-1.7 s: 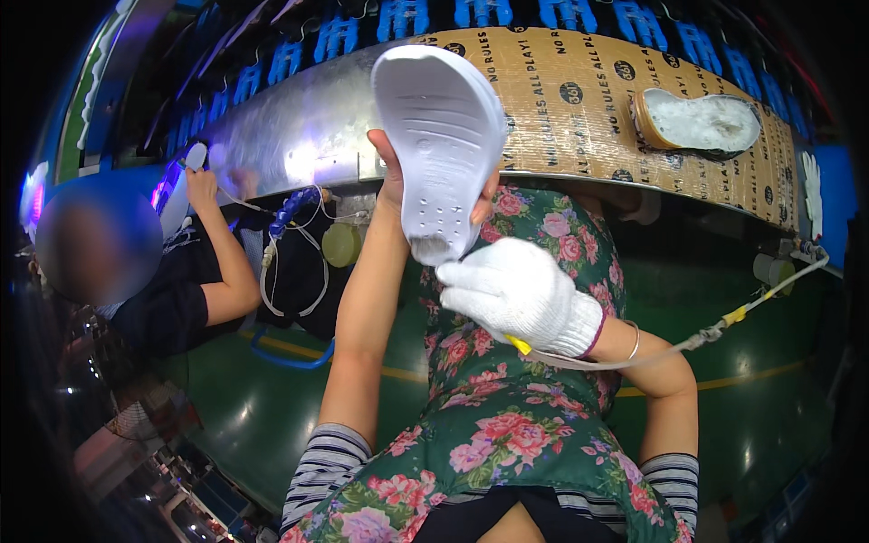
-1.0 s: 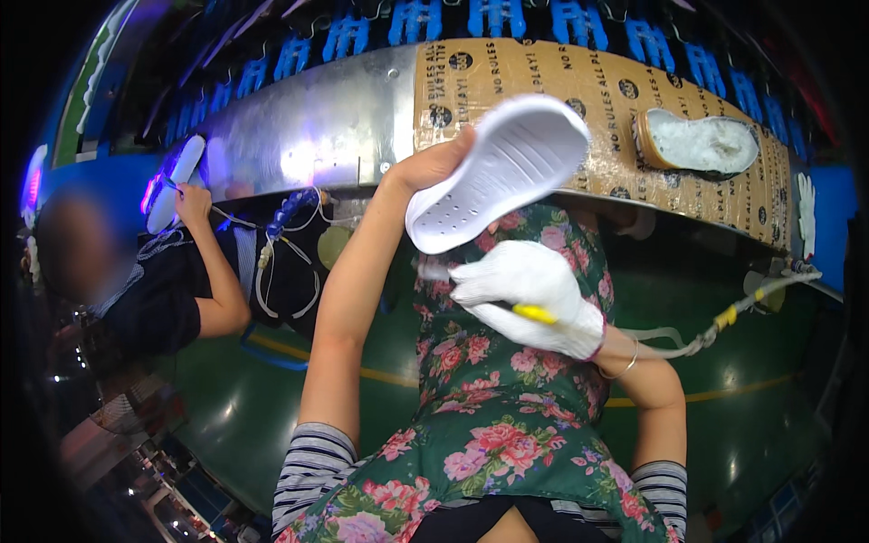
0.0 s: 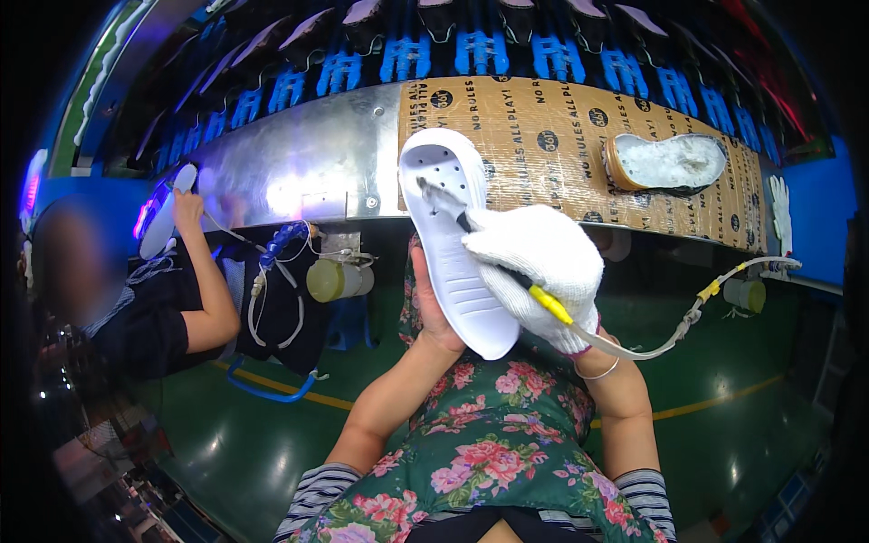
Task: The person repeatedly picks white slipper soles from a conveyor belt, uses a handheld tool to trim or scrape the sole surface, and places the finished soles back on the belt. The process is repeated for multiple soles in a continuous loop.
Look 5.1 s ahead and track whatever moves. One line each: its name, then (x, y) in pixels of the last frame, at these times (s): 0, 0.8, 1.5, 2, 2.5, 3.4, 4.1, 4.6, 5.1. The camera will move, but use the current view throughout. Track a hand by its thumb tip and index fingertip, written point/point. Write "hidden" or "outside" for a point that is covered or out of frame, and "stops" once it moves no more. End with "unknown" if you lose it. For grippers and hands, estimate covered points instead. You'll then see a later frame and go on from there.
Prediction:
brush tool with yellow band and hose: (505, 261) (505, 277) (488, 287) (489, 346) (502, 337) (496, 300) (564, 273) (590, 230) (583, 225)
white slipper sole: (456, 242) (429, 231) (406, 190) (433, 174) (513, 198) (459, 151) (448, 164) hidden hidden
left hand: (405, 251)/(469, 219) (385, 244)/(450, 207) (358, 212)/(444, 176) (344, 198)/(480, 188) (395, 190)/(485, 175) (369, 168)/(476, 150) (370, 191)/(468, 164) unknown
right hand: (483, 265)/(472, 240) (468, 283)/(455, 262) (460, 299)/(445, 285) (467, 347)/(444, 340) (475, 342)/(453, 335) (467, 316)/(456, 305) (542, 289)/(543, 276) (577, 233)/(576, 216) (571, 225)/(569, 210)

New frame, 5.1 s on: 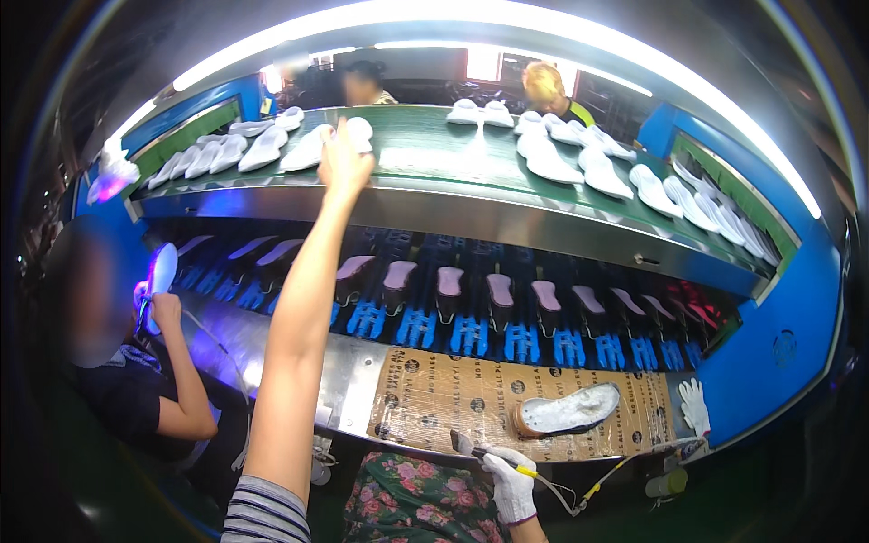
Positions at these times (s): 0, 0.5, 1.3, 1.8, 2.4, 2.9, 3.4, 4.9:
brush tool with yellow band and hose: (494, 457) (507, 443) (430, 477) (404, 490) (406, 494) (404, 514) (398, 511) (429, 457)
white slipper sole: (353, 138) (266, 272) (400, 502) (404, 475) (371, 455) (353, 436) (367, 422) (367, 440)
left hand: (363, 150)/(342, 119) (241, 308)/(215, 289) (361, 473)/(422, 485) (361, 453)/(410, 444) (328, 435)/(392, 434) (308, 420)/(379, 427) (320, 400)/(392, 406) (322, 420)/(355, 403)
right hand: (485, 458)/(485, 448) (501, 446)/(504, 433) (414, 482)/(411, 471) (400, 488)/(386, 473) (394, 492)/(385, 479) (385, 514)/(375, 506) (387, 508)/(378, 498) (423, 459)/(423, 445)

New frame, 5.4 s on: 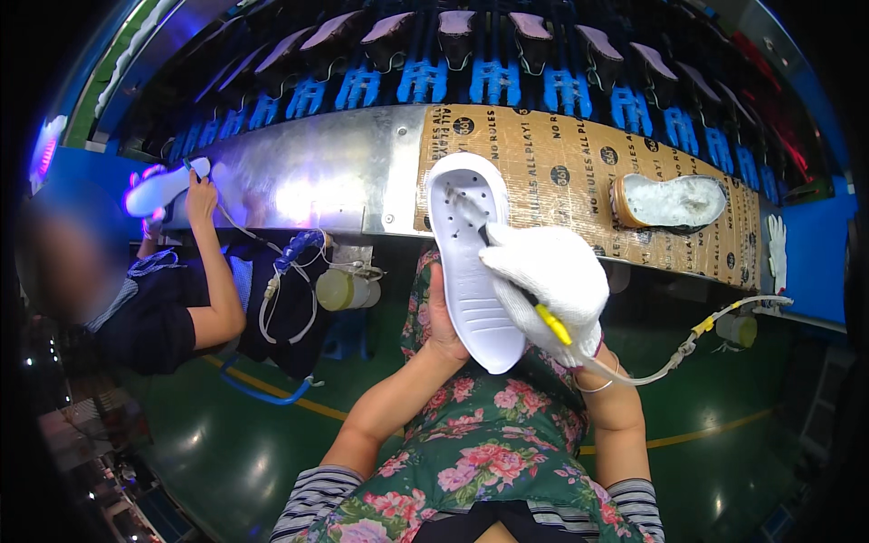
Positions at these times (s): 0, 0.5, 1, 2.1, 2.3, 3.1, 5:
brush tool with yellow band and hose: (516, 274) (498, 290) (473, 330) (496, 332) (481, 368) (483, 376) (589, 274)
white slipper sole: (475, 263) (449, 268) (420, 230) (445, 207) (460, 206) (520, 221) hidden
left hand: (428, 267)/(483, 243) (418, 271)/(473, 247) (392, 250)/(461, 218) (367, 218)/(478, 202) (371, 212)/(490, 201) (422, 206)/(510, 207) unknown
right hand: (497, 275)/(488, 255) (473, 301)/(460, 281) (453, 330)/(444, 314) (475, 343)/(460, 330) (466, 370)/(449, 362) (474, 373)/(454, 363) (575, 274)/(572, 259)

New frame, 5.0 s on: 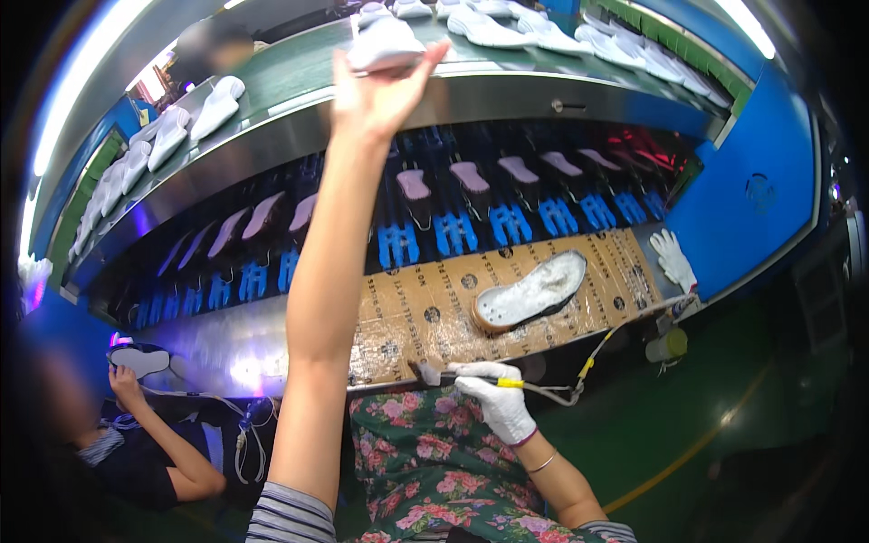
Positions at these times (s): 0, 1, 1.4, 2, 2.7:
brush tool with yellow band and hose: (472, 377) (455, 375) (484, 357) (408, 418) (399, 422)
white slipper sole: (217, 109) (198, 131) (293, 406) (396, 441) (388, 403)
left hand: (316, 46)/(400, 25) (206, 152)/(193, 155) (250, 344)/(240, 331) (364, 425)/(426, 423) (350, 399)/(401, 373)
right hand: (461, 382)/(456, 371) (450, 377)/(445, 366) (479, 362)/(478, 344) (400, 429)/(394, 421) (397, 424)/(378, 413)

